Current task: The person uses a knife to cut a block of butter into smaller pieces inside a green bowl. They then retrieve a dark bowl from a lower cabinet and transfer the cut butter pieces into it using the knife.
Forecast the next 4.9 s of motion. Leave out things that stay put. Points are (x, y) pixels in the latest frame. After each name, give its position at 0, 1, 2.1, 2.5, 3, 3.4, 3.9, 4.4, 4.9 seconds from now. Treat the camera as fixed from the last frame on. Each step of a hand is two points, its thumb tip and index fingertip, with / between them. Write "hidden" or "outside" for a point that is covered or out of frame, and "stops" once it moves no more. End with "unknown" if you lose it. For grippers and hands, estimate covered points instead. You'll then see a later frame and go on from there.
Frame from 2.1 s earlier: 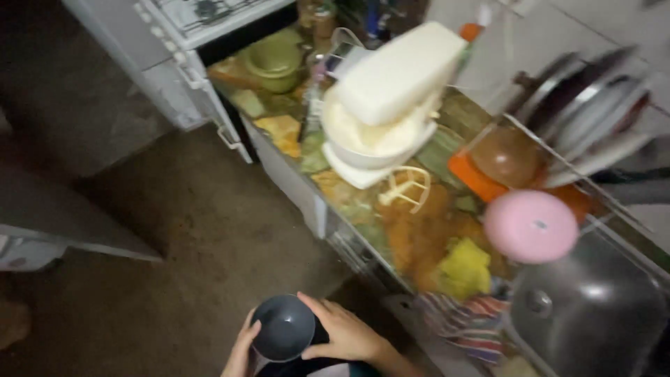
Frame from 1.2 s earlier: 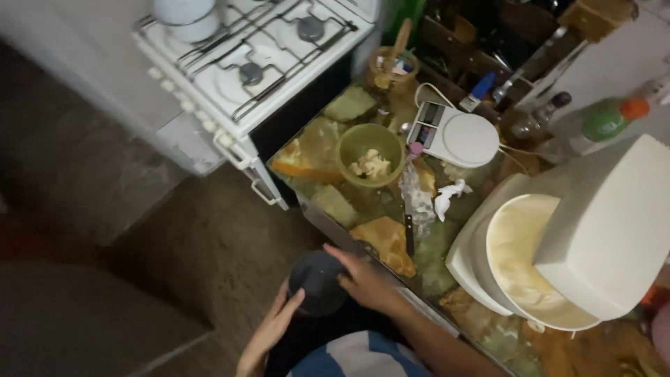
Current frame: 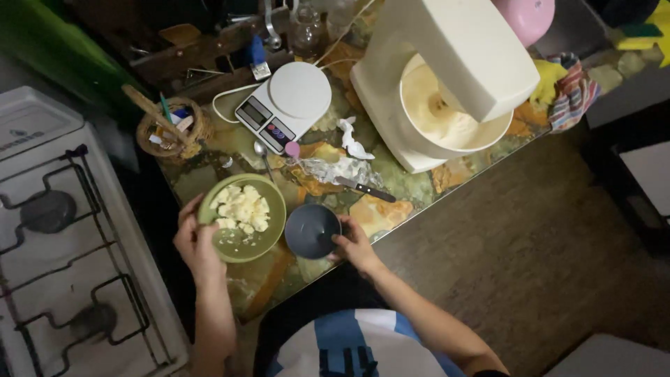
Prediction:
small dark bowl: (313, 231) (313, 232) (313, 232) (314, 232) (332, 215) (326, 227) stops
green plastic bowl: (242, 217) (252, 207) (246, 210) (246, 213) (255, 204) (289, 195) (310, 195) (321, 191) (324, 190)
black-handled knife: (365, 190) (357, 188) (340, 211) (343, 218) (363, 208) (379, 201) (377, 212) (369, 205) (365, 202)
left hand: (216, 224)/(209, 207) (220, 216)/(214, 199) (210, 216)/(198, 206) (211, 218)/(197, 209) (221, 207)/(209, 196) (269, 192)/(267, 181) (298, 187)/(286, 199) (312, 184)/(291, 199) (315, 185)/(293, 198)
right hand: (331, 236)/(334, 220) (366, 200)/(373, 188) (339, 228)/(342, 213) (338, 229)/(339, 219) (354, 214)/(362, 204) (393, 216)/(397, 204) (401, 227)/(403, 205) (390, 208)/(383, 199) (380, 205)/(372, 197)

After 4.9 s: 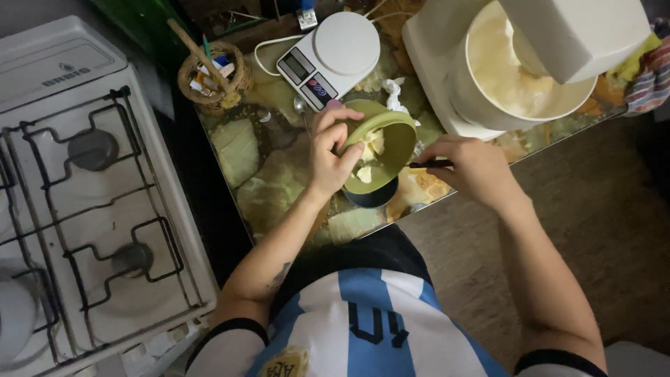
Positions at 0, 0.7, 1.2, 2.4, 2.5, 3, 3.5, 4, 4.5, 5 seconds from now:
black-handled knife: (415, 165) (409, 159) (416, 159) (434, 188) (433, 175) (405, 148) (409, 158) (413, 176) (417, 165) (414, 163)
left hand: (362, 144)/(337, 156) (355, 134)/(333, 147) (361, 138)/(339, 149) (351, 133)/(334, 147) (348, 133)/(328, 144) (356, 138)/(334, 148) (359, 143)/(334, 151) (355, 143)/(331, 153) (365, 147)/(338, 155) (362, 142)/(338, 152)
right hand: (430, 172)/(422, 162) (427, 173)/(419, 162) (431, 166)/(420, 156) (452, 194)/(440, 182) (451, 185)/(439, 174) (419, 163)/(409, 150) (427, 167)/(416, 156) (431, 183)/(416, 172) (437, 174)/(425, 163) (429, 174)/(420, 159)

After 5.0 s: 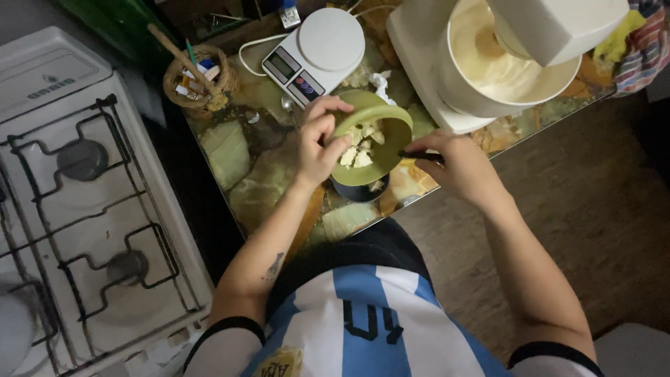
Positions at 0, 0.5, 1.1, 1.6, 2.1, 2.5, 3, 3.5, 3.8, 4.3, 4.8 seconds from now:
green plastic bowl: (370, 138) (363, 134) (359, 131) (367, 138) (370, 137) (369, 136) (332, 129) (282, 161) (285, 153) stops
black-handled knife: (403, 154) (423, 160) (434, 175) (408, 154) (411, 152) (417, 165) (415, 177) (401, 195) (399, 183) (403, 185) (388, 189)
left hand: (350, 136)/(327, 148) (340, 125)/(320, 137) (344, 127)/(325, 139) (356, 133)/(332, 144) (360, 138)/(337, 151) (358, 138)/(336, 151) (310, 126)/(302, 134) (246, 162)/(245, 164) (251, 149)/(239, 154) (298, 208)/(300, 207) (335, 194)/(332, 194)
right hand: (418, 164)/(409, 150) (442, 167)/(431, 156) (450, 179)/(440, 174) (421, 161)/(407, 154) (428, 160)/(416, 149) (435, 172)/(424, 160) (435, 184)/(424, 174) (411, 208)/(410, 193) (413, 200)/(414, 190) (416, 200)/(413, 188) (411, 198)/(405, 186)

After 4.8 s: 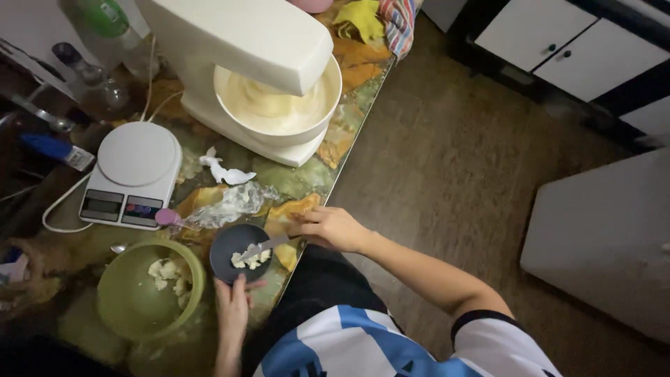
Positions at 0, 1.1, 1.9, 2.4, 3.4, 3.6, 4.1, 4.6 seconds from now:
small dark bowl: (241, 254) (234, 258) (244, 248) (254, 245) (249, 252) (244, 253) stops
black-handled knife: (281, 241) (327, 230) (297, 241) (296, 221) (282, 203) (290, 200) stops
left hand: (242, 274)/(240, 275) (251, 271)/(253, 267) (258, 267)/(241, 253) (264, 268)/(249, 258) (264, 276)/(258, 271) (255, 272)/(250, 275) (221, 132)/(226, 127) (227, 119)/(238, 116)
right hand: (302, 237)/(291, 230) (335, 227)/(330, 227) (304, 232)/(302, 234) (313, 222)/(297, 215) (307, 195)/(296, 187) (326, 178)/(324, 178) (344, 62)/(327, 66) (333, 71)/(320, 76)

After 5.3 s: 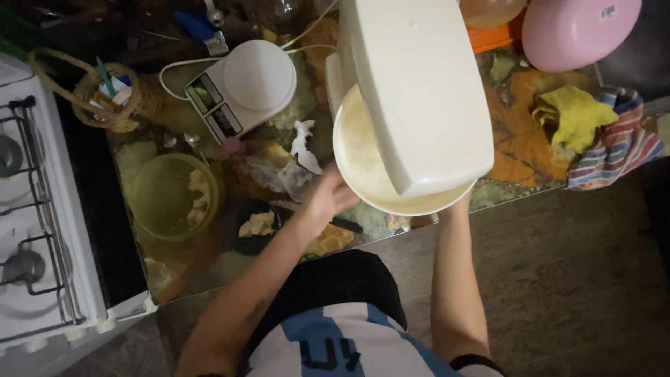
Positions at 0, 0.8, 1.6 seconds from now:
small dark bowl: (254, 226) (254, 226) (336, 262)
left hand: (333, 169)/(348, 162) (229, 244)/(229, 228) (314, 264)/(315, 256)
right hand: (452, 179)/(443, 175) (367, 276)/(362, 279) (395, 349)/(387, 339)

